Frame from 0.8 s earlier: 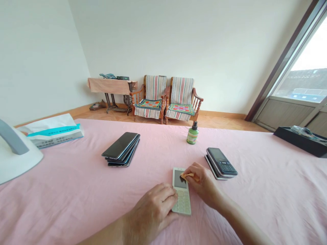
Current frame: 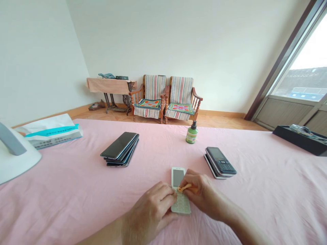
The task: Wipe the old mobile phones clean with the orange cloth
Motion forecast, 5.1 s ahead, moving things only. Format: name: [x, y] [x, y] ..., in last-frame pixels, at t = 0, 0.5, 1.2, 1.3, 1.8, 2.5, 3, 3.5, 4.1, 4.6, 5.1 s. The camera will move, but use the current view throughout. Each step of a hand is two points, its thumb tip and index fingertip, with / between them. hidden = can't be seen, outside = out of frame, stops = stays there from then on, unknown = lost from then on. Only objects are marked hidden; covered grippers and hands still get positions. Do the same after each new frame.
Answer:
orange cloth: [186, 187] [189, 190] [189, 185] [191, 177] [185, 170] [183, 170] [180, 171] [183, 170] [178, 171] [184, 171] [181, 170]
left hand: [179, 215]/[183, 205] [179, 215]/[178, 177] [175, 225]/[177, 166] [176, 227]/[178, 170] [183, 226]/[184, 188] [183, 226]/[186, 189] [183, 226]/[185, 189] [184, 222]/[186, 189] stops
right hand: [189, 191]/[183, 197] [191, 193]/[184, 198] [192, 188]/[184, 190] [193, 181]/[187, 182] [187, 171]/[182, 174] [185, 171]/[180, 176] [184, 170]/[179, 176] [184, 171]/[179, 176] [183, 171]/[177, 175] [186, 173]/[180, 176] [185, 172]/[180, 175]

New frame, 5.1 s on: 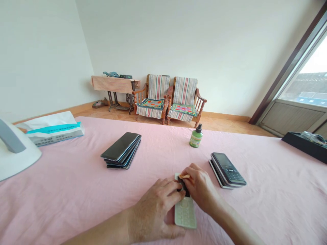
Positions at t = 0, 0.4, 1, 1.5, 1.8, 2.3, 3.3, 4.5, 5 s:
orange cloth: [184, 176] [182, 176] [188, 176] [198, 207] [192, 203] [186, 208] [186, 211] [190, 214] [187, 216]
left hand: [187, 237]/[190, 199] [187, 236]/[190, 199] [187, 237]/[190, 200] outside/[189, 191] outside/[182, 176] [180, 242]/[183, 177] [180, 241]/[183, 180] [180, 239]/[183, 182] [180, 242]/[184, 183]
right hand: [189, 178]/[183, 182] [186, 175]/[182, 182] [191, 179]/[185, 181] [199, 209]/[191, 214] [194, 203]/[186, 208] [192, 208]/[181, 214] [192, 213]/[180, 218] [192, 216]/[181, 221] [192, 217]/[180, 223]

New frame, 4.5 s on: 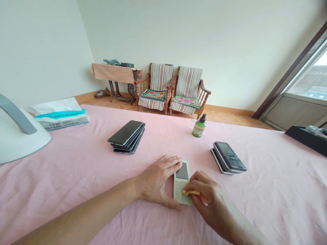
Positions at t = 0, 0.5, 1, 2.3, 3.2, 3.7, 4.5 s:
orange cloth: [191, 193] [188, 194] [181, 195] [186, 198] [191, 202] [188, 204] [186, 207]
right hand: [193, 194]/[182, 197] [193, 195]/[182, 199] [190, 195]/[179, 202] [195, 199]/[182, 204] [196, 204]/[183, 208] [195, 204]/[184, 211] [198, 208]/[185, 215]

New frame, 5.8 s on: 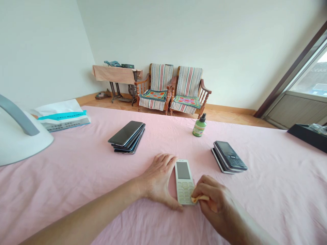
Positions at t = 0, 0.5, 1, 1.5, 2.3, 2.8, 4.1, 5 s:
orange cloth: [199, 198] [191, 200] [199, 197] [194, 198] [188, 198] [185, 198] [196, 193] [200, 184]
right hand: [205, 204]/[193, 205] [203, 204]/[190, 206] [204, 203]/[193, 204] [201, 202]/[190, 204] [192, 198]/[184, 204] [190, 198]/[182, 205] [198, 194]/[189, 198] [201, 189]/[194, 188]

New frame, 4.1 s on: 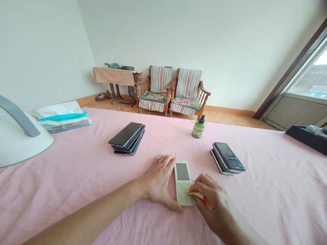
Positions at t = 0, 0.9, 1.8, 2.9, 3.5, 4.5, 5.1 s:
orange cloth: [195, 194] [200, 185] [188, 194] [189, 195] [194, 192] [186, 193] [186, 187]
right hand: [198, 195]/[189, 199] [200, 189]/[193, 189] [197, 196]/[182, 198] [197, 199]/[183, 199] [197, 196]/[186, 197] [191, 191]/[181, 198] [194, 190]/[180, 190]

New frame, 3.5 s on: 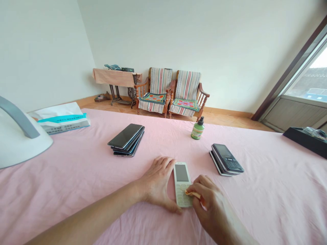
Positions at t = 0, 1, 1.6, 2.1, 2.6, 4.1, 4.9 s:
orange cloth: [193, 194] [185, 195] [185, 189] [187, 189] [197, 185] [195, 190] [199, 202]
right hand: [196, 198]/[185, 198] [190, 193]/[180, 200] [193, 192]/[179, 191] [194, 192]/[181, 191] [198, 187]/[189, 188] [200, 194]/[191, 195] [198, 199]/[192, 206]

